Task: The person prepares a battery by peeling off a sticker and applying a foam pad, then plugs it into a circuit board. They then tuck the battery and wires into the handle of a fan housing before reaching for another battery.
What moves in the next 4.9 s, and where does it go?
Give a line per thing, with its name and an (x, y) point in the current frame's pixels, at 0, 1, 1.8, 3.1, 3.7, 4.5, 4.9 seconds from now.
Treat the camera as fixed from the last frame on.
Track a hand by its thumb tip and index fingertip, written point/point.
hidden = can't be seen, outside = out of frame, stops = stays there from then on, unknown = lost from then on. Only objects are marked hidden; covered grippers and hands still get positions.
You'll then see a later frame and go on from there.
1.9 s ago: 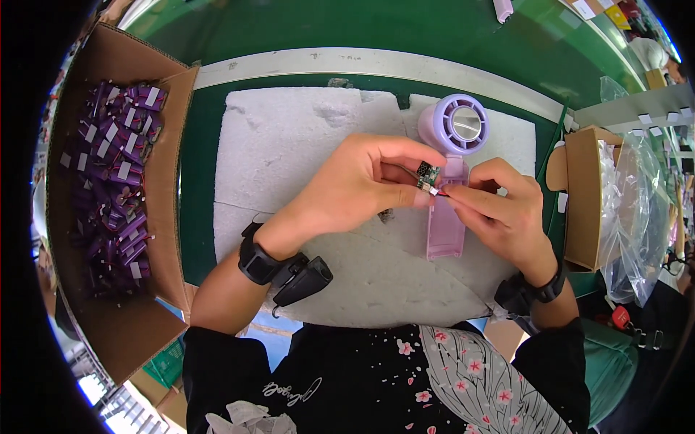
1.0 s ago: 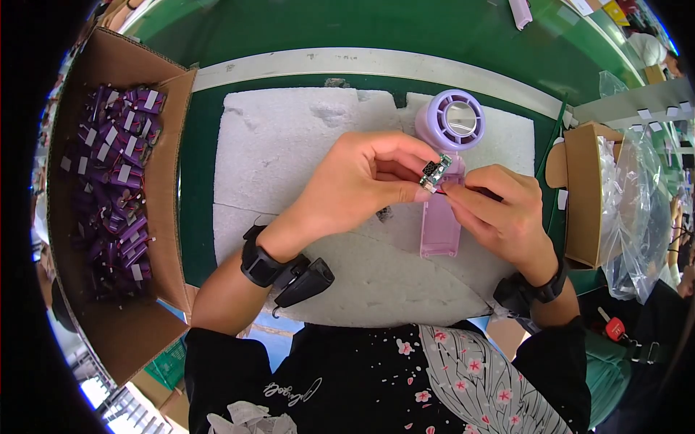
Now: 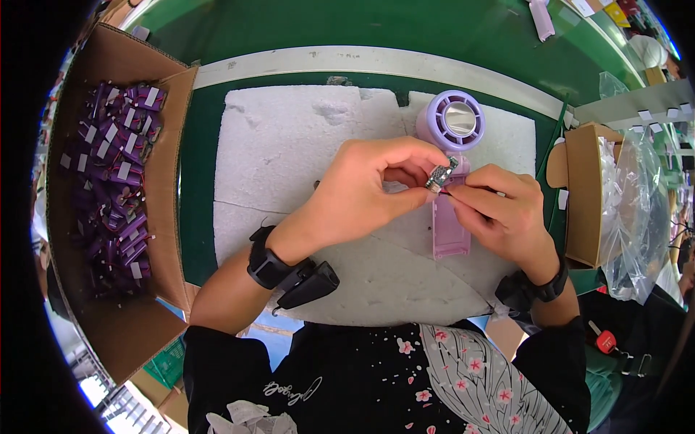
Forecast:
lilac handheld fan housing: (456, 161) (453, 158) (451, 156) (452, 160) (452, 165) (426, 136) (429, 136)
purple battery pack: (489, 206) (482, 196) (476, 205) (487, 201) (490, 210) (486, 197) (505, 177)
small green circuit board: (441, 176) (454, 171) (455, 172) (453, 179) (449, 184) (426, 151) (431, 155)
left hand: (424, 200)/(444, 167) (422, 188)/(446, 156) (423, 183)/(440, 166) (424, 184)/(449, 169) (428, 194)/(457, 175) (412, 165)/(433, 142) (423, 170)/(435, 141)
right hand: (457, 202)/(455, 192) (452, 188)/(454, 151) (448, 187)/(451, 153) (460, 188)/(463, 161) (473, 226)/(475, 194) (513, 253)/(457, 155) (564, 189)/(458, 136)

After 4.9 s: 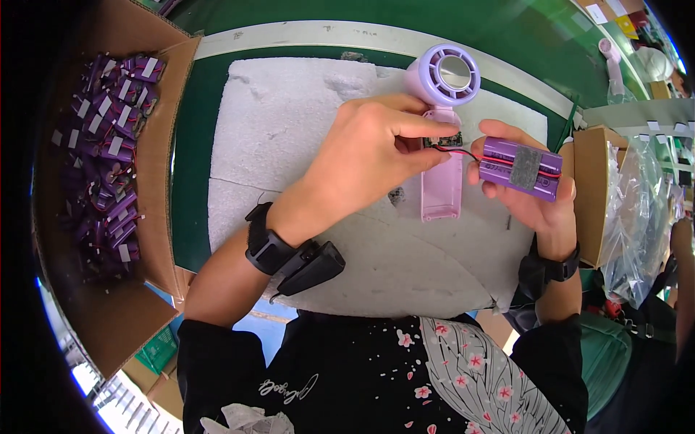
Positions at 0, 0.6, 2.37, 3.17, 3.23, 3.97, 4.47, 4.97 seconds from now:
lilac handheld fan housing: (442, 122) (444, 122) (447, 121) (451, 114) (449, 115) (437, 117) (455, 145) (469, 152)
purple battery pack: (520, 169) (493, 213) (453, 193) (451, 182) (449, 183) (431, 177) (451, 213) (465, 213)
small green circuit board: (443, 141) (447, 143) (457, 142) (447, 136) (447, 137) (436, 134) (448, 155) (458, 175)
left hand: (434, 157)/(449, 127) (431, 152)/(452, 127) (432, 142)/(453, 129) (436, 141)/(459, 124) (435, 142)/(459, 123) (429, 174)/(446, 125) (442, 199)/(463, 152) (453, 200)/(474, 162)
right hand: (583, 185)/(470, 124) (502, 277)/(476, 179) (461, 228)/(461, 183) (452, 219)/(472, 200) (451, 219)/(473, 200) (443, 208)/(464, 182) (450, 182)/(462, 171) (465, 240)/(470, 193)

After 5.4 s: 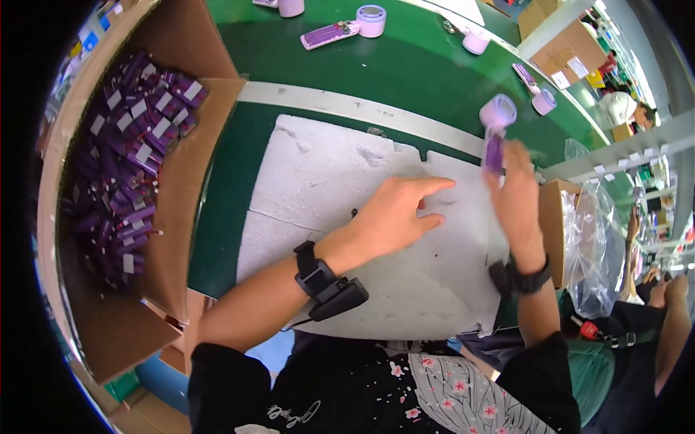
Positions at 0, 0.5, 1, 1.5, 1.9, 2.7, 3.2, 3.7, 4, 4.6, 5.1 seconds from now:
lilac handheld fan housing: (495, 130) (553, 115) stops
purple battery pack: (494, 155) (515, 147) (534, 139) (553, 131) (553, 131) (553, 131) (553, 131) hidden hidden hidden hidden
lilac handheld fan housing: (471, 38) (471, 38) (495, 49) (521, 68) (444, 217) (451, 196) stops
purple battery pack: hidden hidden hidden hidden hidden (476, 207) (465, 228) (460, 239) (461, 239) (490, 239) (469, 241)
small green circuit board: (450, 26) (450, 26) (450, 26) (435, 139) (419, 219) (411, 236) (410, 213) (421, 217) (425, 215) (424, 219) (431, 219)
left hand: (439, 224)/(451, 190) (440, 199)/(442, 186) (456, 197)/(456, 195) (354, 92)/(339, 77) (207, 86)/(194, 85) (441, 207)/(447, 179) (419, 232)/(415, 208) (420, 233)/(429, 213) (421, 234)/(435, 211) (416, 233)/(434, 212) (420, 234)/(440, 213)
right hand: (479, 181)/(497, 152) (485, 79)/(508, 61) (498, 55)/(516, 46) (529, 35)/(528, 31) (435, 178)/(451, 152) (438, 219)/(458, 193) (437, 218)/(460, 215) (435, 227)/(456, 225) (435, 225)/(455, 223) (448, 231)/(475, 226) (440, 225)/(456, 220)

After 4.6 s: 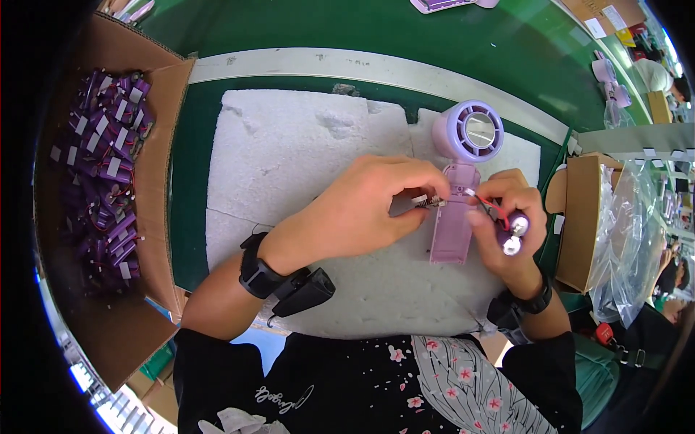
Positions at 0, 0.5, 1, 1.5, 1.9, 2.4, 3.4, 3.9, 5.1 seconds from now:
purple battery pack: (513, 233) (486, 231) (479, 231) (504, 227) (504, 234) (495, 229) (484, 216) stops
small green circuit board: (429, 201) (437, 202) (433, 200) (429, 198) (426, 200) (424, 197) (422, 192) (429, 188) (452, 196)
left hand: (419, 217)/(442, 192) (423, 218)/(449, 194) (421, 208)/(451, 208) (426, 215)/(444, 205) (433, 219)/(441, 201) (438, 212)/(441, 200) (421, 218)/(440, 190) (424, 213)/(430, 181) (427, 208)/(449, 180)
right hand: (459, 217)/(495, 215) (452, 205)/(470, 205) (453, 211)/(465, 206) (461, 210)/(481, 205) (467, 216)/(484, 205) (458, 214)/(467, 201) (450, 215)/(448, 203) (450, 215)/(449, 203) (450, 208)/(468, 183)

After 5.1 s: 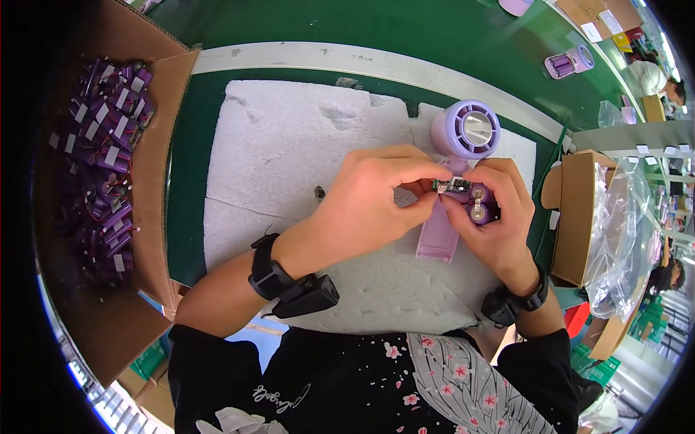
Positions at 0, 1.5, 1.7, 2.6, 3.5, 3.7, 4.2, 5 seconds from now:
lilac handheld fan housing: (455, 168) (456, 172) (456, 174) (451, 176) (427, 151) stops
purple battery pack: (479, 204) (495, 210) (494, 215) (491, 213) (468, 186) stops
small green circuit board: (451, 186) (460, 187) (459, 192) (453, 198) (427, 161) (429, 162) stops
small white sticker: hidden hidden hidden hidden (474, 201) (471, 194) (475, 195) (548, 143)
left hand: (426, 198)/(448, 171) (434, 194)/(468, 170) (430, 197)/(467, 170) (427, 193)/(465, 182) (407, 175)/(437, 156) (408, 175)/(437, 156) (409, 174)/(437, 155) (417, 171)/(440, 151)
right hand: (448, 199)/(466, 174) (467, 195)/(475, 181) (468, 200)/(476, 186) (461, 196)/(474, 188) (485, 188)/(489, 174) (483, 197)/(487, 190) stops

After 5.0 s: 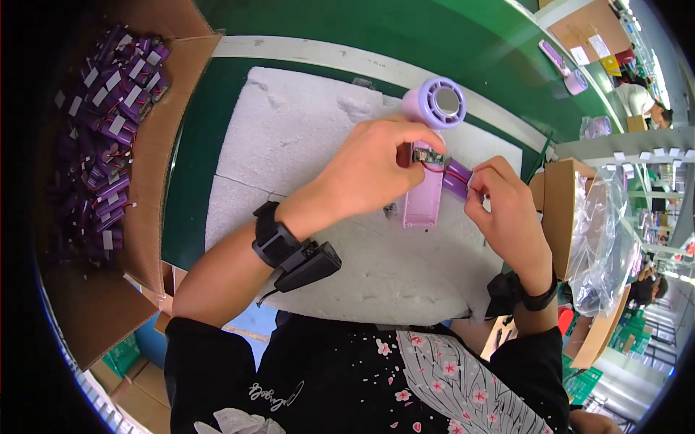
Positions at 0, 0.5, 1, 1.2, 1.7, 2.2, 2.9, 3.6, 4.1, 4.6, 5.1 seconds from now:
lilac handheld fan housing: (430, 146) (429, 145) (431, 145) (433, 144) (432, 145) (432, 144) (434, 144) (434, 142) (436, 148) (503, 91) (557, 61)
purple battery pack: (459, 180) (466, 178) (460, 224) (458, 231) (466, 220) (435, 209) (432, 205) (426, 195) (424, 202) (495, 108) hidden
small green circuit board: (428, 156) (432, 158) (430, 161) (431, 163) (442, 165) (443, 166) (436, 163) (429, 159) (431, 167) hidden hidden
small white sticker: (533, 138) (560, 120) (560, 120) (560, 120) (560, 120) hidden hidden hidden hidden hidden hidden
left hand: (413, 167)/(435, 150) (420, 170)/(437, 152) (418, 171)/(439, 155) (419, 177)/(439, 154) (426, 177)/(444, 155) (423, 170)/(446, 152) (423, 169)/(447, 153) (414, 196)/(439, 151) (415, 200)/(441, 158) (433, 171)/(446, 129) (453, 157)/(461, 141)
right hand: (475, 194)/(481, 188) (502, 169)/(510, 143) (467, 238)/(448, 175) (471, 269)/(442, 175) (472, 266)/(458, 180) (442, 242)/(442, 181) (443, 237)/(452, 211) (428, 230)/(452, 211) (425, 235)/(432, 180) (488, 126)/(508, 97) (497, 35)/(500, 15)

